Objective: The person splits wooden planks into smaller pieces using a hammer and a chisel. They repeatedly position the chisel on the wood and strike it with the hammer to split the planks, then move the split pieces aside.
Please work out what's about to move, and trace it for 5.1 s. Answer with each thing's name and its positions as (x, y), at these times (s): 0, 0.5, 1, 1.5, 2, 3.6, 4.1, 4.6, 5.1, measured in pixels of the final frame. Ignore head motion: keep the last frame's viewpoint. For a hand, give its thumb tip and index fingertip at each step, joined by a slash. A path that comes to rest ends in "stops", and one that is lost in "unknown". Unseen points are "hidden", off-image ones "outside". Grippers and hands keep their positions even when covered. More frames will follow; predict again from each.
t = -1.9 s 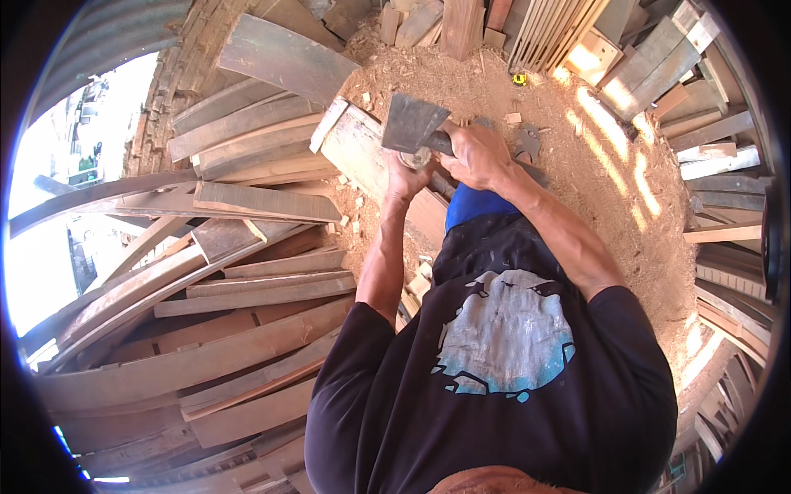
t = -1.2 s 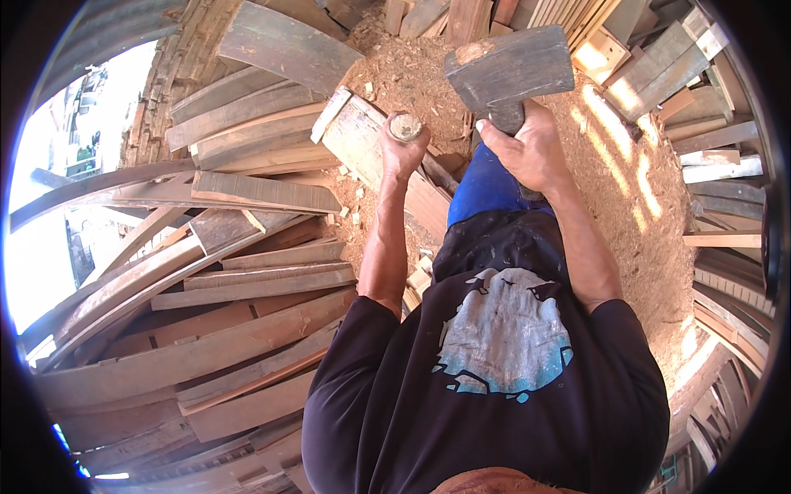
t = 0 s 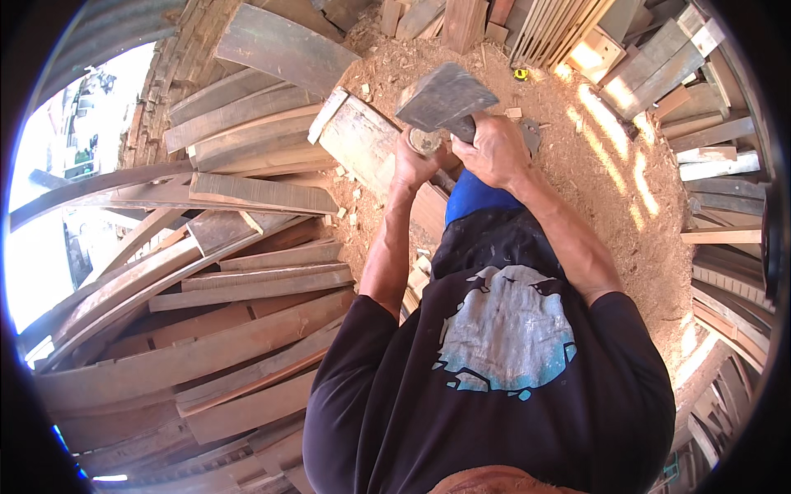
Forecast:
dark mallet hammer: (450, 105) (464, 103) (507, 78) (453, 110) (488, 80) (459, 102) (458, 89) (497, 140) (521, 146)
wooden-handled chisel: (424, 142) (397, 134) (410, 132) (424, 143) (405, 131) (414, 147) (400, 136) (398, 112) (399, 200)
left hand: (447, 141)/(440, 125) (422, 130)/(412, 123) (431, 131)/(422, 124) (450, 143)/(441, 130) (427, 129)/(418, 123) (437, 146)/(423, 133) (420, 134)/(411, 127) (419, 105)/(407, 98) (430, 198)/(434, 191)
right hand: (459, 142)/(461, 122) (468, 146)/(472, 126) (487, 116)/(495, 104) (467, 149)/(473, 131) (480, 125)/(485, 107) (468, 148)/(476, 132) (454, 132)/(463, 111) (468, 169)/(467, 150) (488, 172)/(493, 168)

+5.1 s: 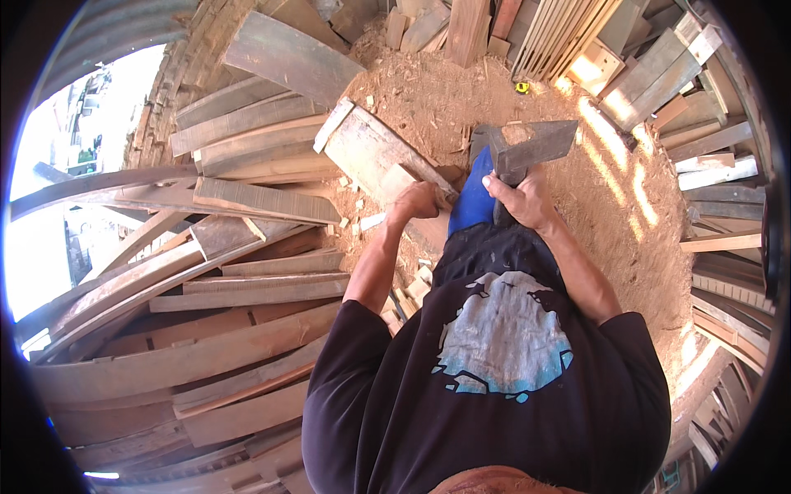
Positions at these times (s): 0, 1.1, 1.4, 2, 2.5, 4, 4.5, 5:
dark mallet hammer: (522, 156) (551, 118) (620, 203) (426, 106) (369, 134) (349, 159) stops
wooden-handled chisel: (402, 210) (395, 260) (412, 261) (486, 239) (492, 234) (407, 150) (436, 183) (405, 161)
long mortised wooden plank: (428, 226) (428, 226) (428, 226) (428, 226) (428, 226) (501, 293) stops
left hand: (433, 208)/(437, 201) (427, 236)/(420, 223) (437, 234)/(412, 215) (509, 220)/(478, 197) (504, 210)/(462, 208) (504, 270)/(484, 275) stops
right hand: (489, 180)/(494, 177) (550, 142)/(558, 141) (617, 229)/(614, 228) (439, 122)/(434, 117) (435, 136)/(413, 126) (387, 176)/(383, 171) (417, 204)/(411, 204) (387, 178)/(378, 178)

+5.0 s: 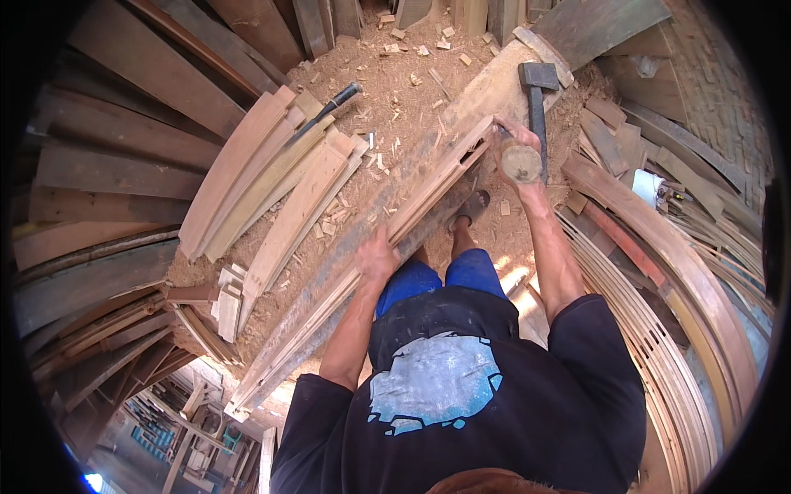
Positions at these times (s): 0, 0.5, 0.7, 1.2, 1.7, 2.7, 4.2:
wooden-handled chisel: (515, 154) (464, 210) (518, 178) (497, 186) (471, 200) (499, 167) (521, 159)
left hand: (395, 249)/(385, 228) (396, 251)/(385, 229) (395, 250)/(385, 228) (394, 252)/(384, 228) (394, 251)/(384, 230) (395, 251)/(385, 229) (428, 236)/(415, 187)
right hand: (496, 128)/(496, 117) (455, 175)/(457, 160) (491, 141)/(489, 132) (490, 153)/(486, 141) (469, 163)/(468, 151) (481, 152)/(482, 134) (514, 183)/(511, 177)

